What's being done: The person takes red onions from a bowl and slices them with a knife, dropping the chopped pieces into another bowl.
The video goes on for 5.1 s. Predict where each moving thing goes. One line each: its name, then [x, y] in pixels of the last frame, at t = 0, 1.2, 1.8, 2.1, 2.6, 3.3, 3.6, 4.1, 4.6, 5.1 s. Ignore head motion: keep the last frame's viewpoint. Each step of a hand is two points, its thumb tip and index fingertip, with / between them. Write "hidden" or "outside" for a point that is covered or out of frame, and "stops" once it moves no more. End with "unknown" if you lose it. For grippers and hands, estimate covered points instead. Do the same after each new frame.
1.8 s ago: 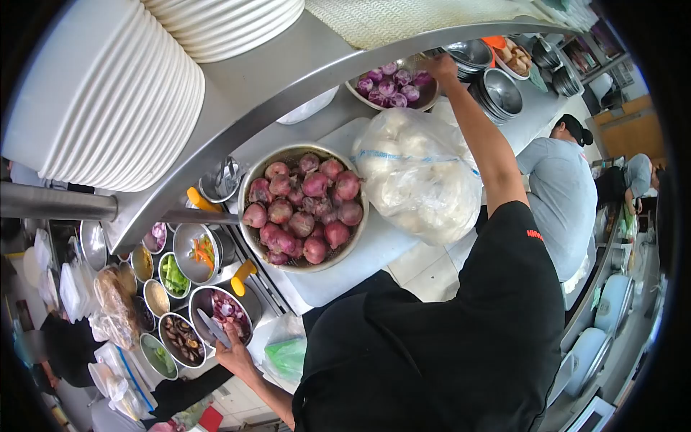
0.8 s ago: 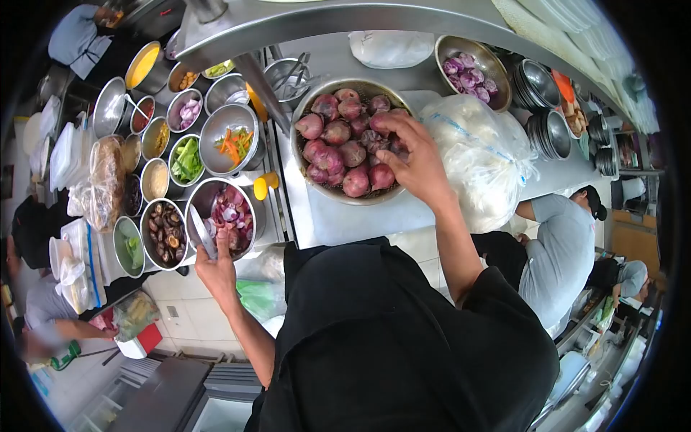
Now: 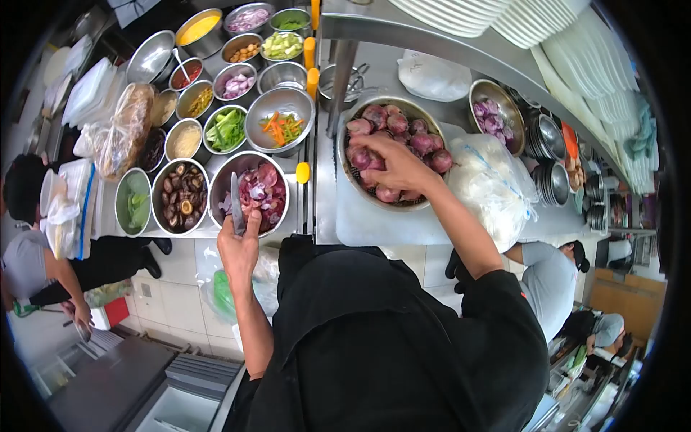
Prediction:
small kitchen knife: [236, 207] [285, 187] [286, 192] [277, 193] [259, 202] [260, 192] [253, 197] [266, 202] [283, 200] [276, 201]
red onion: [373, 161] [310, 189] [318, 194] [314, 197] [279, 200] [286, 193] [291, 192] [301, 193] [306, 199] [294, 200]
left hand: [256, 211]/[247, 216] [319, 206]/[305, 188] [327, 203]/[318, 189] [313, 200]/[318, 195] [256, 205]/[286, 189] [263, 186]/[287, 197] [271, 181]/[275, 202] [292, 205]/[284, 205] [317, 221]/[280, 207] [317, 217]/[278, 214]
right hand: [369, 174]/[354, 147] [298, 187]/[305, 169] [319, 181]/[327, 171] [341, 163]/[338, 155] [361, 166]/[365, 146] [303, 177]/[276, 187] [304, 176]/[285, 182] [307, 169]/[283, 182] [311, 166]/[292, 182] [298, 173]/[285, 183]

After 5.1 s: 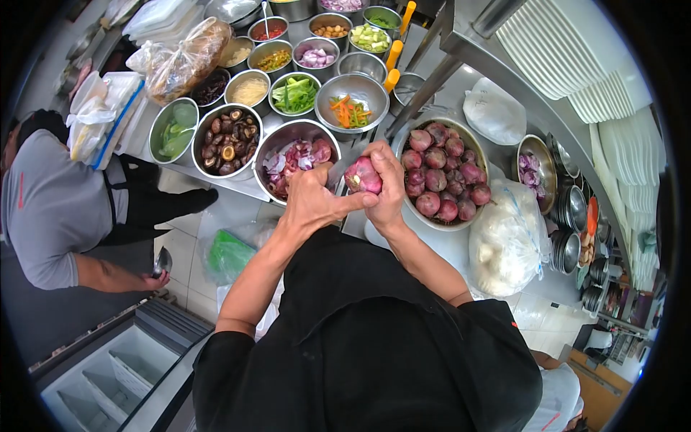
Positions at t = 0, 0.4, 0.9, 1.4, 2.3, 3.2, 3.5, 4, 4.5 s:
small kitchen knife: [336, 174] [338, 179] [350, 180] [333, 174] [295, 163] [284, 160] [287, 157] [302, 157] [308, 151]
red onion: [364, 177] [359, 169] [353, 163] [338, 160] [362, 149] [346, 153] [360, 156] [363, 164] [366, 164]
left hand: [372, 202]/[330, 188] [372, 196]/[346, 191] [370, 192]/[351, 194] [351, 178]/[330, 174] [315, 170]/[283, 183] [306, 166]/[283, 174] [294, 164]/[281, 172] [302, 171]/[291, 166] [300, 161]/[300, 155]
right hand: [379, 154]/[359, 159] [372, 148]/[353, 153] [364, 144]/[344, 151] [348, 138]/[330, 145] [376, 128]/[357, 129] [359, 130]/[337, 135] [365, 133]/[351, 141] [369, 142]/[354, 150] [376, 142]/[356, 153]

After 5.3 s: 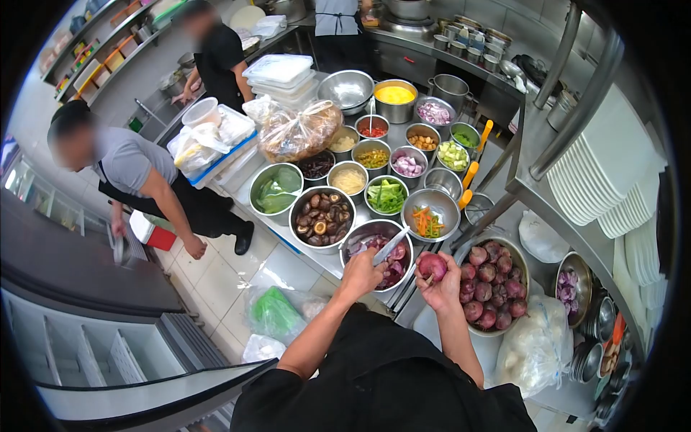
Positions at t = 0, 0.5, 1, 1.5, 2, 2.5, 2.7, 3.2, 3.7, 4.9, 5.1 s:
small kitchen knife: [384, 252] [386, 250] [387, 257] [391, 258] [392, 250] [399, 252] [400, 251] [411, 263] [409, 265] [402, 250] [413, 258]
red onion: [432, 267] [431, 265] [429, 265] [427, 257] [422, 255] [414, 260] [416, 260] [410, 262] [411, 264] [420, 248] [419, 246]
left hand: [386, 264]/[376, 256] [402, 263]/[385, 256] [403, 269]/[384, 268] [410, 275]/[394, 267] [412, 275]/[389, 262] [416, 278]/[388, 256] [414, 275]/[393, 251] [417, 281]/[396, 264] [409, 278]/[395, 275] [412, 257]/[402, 259] [420, 268]/[407, 270]
right hand: [443, 252]/[425, 255] [443, 248]/[423, 253] [441, 248]/[423, 253] [438, 239]/[423, 242] [433, 235]/[418, 240] [424, 240]/[409, 240] [425, 241]/[412, 239] [415, 247]/[404, 250] [420, 247]/[395, 246] [427, 238]/[423, 234] [434, 236]/[422, 235]

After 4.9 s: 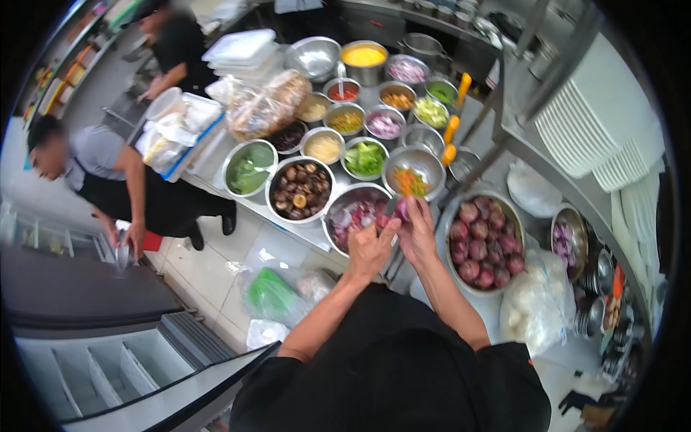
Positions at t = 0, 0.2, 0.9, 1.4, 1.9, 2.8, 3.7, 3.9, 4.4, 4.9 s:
small kitchen knife: [387, 214] [400, 221] [359, 209] [366, 215] [391, 227] [394, 226] [384, 225] [360, 216] [380, 226] [390, 231]
red onion: [406, 210] [404, 208] [410, 216] [413, 218] [413, 217] [404, 223] [409, 218] [413, 219] [409, 221] [404, 224]
left hand: [398, 220]/[388, 223] [408, 232]/[395, 235] [364, 211]/[345, 225] [385, 222]/[367, 229] [406, 236]/[397, 234] [406, 231]/[393, 245] [393, 233]/[380, 242] [363, 229]/[348, 233] [397, 238]/[385, 234] [409, 241]/[395, 236]
right hand: [412, 198]/[407, 195] [419, 195]/[406, 196] [426, 204]/[400, 204] [428, 197]/[402, 209] [421, 200]/[402, 202] [416, 201]/[393, 208] [426, 198]/[411, 203] [423, 198]/[408, 205] [416, 198]/[401, 209] [413, 201]/[397, 210]

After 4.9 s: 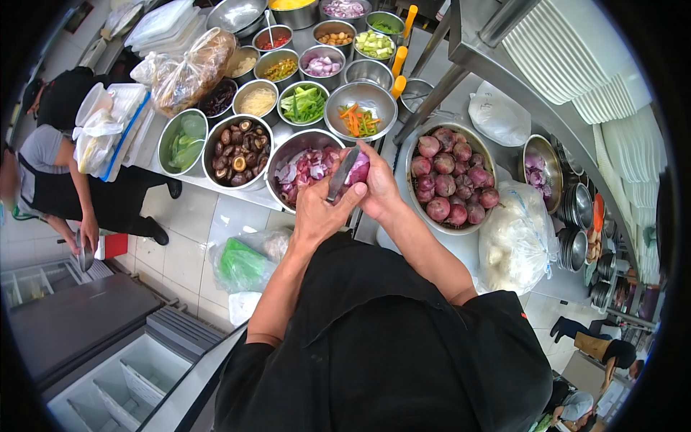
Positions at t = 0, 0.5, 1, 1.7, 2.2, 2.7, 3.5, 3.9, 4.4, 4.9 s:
small kitchen knife: [339, 179] [339, 171] [329, 167] [306, 165] [299, 164] [330, 176] [343, 177] [320, 175] [300, 167] [336, 179]
left hand: [363, 187]/[346, 184] [352, 174]/[345, 188] [341, 167]/[339, 185] [315, 171]/[299, 191] [316, 175]/[298, 184] [352, 184]/[336, 200] [350, 184]/[338, 209] [330, 180]/[321, 200] [313, 182]/[294, 187] [360, 187]/[342, 197]
right hand: [362, 141]/[344, 154] [361, 141]/[340, 156] [361, 140]/[343, 158] [383, 134]/[352, 150] [376, 134]/[347, 154] [370, 139]/[337, 157] [358, 142]/[341, 163] [381, 134]/[354, 149] [368, 138]/[348, 155] [361, 139]/[342, 152]

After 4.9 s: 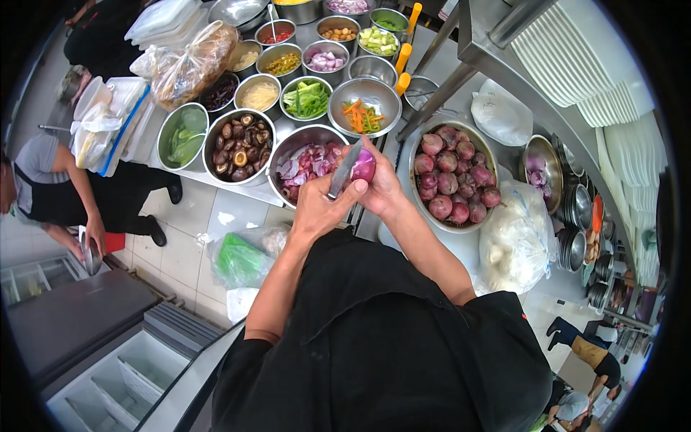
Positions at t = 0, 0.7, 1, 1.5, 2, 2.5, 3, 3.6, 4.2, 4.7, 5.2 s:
small kitchen knife: [341, 175] [336, 160] [344, 164] [309, 160] [333, 169] [333, 169] [335, 165] [307, 164] [343, 174] [344, 166] [346, 167]
left hand: [366, 184]/[346, 194] [343, 164]/[346, 183] [354, 170]/[352, 182] [317, 170]/[300, 180] [354, 185]/[342, 191] [352, 179]/[336, 195] [343, 170]/[336, 195] [317, 176]/[302, 189] [365, 186]/[353, 194] [349, 175]/[342, 210] [353, 175]/[346, 196]
right hand: [366, 136]/[347, 148] [375, 127]/[351, 149] [378, 127]/[358, 149] [389, 128]/[361, 145] [373, 130]/[346, 153] [366, 133]/[344, 157] [357, 134]/[346, 155] [378, 129]/[359, 145] [365, 133]/[347, 149] [364, 134]/[344, 155] [376, 129]/[352, 150]

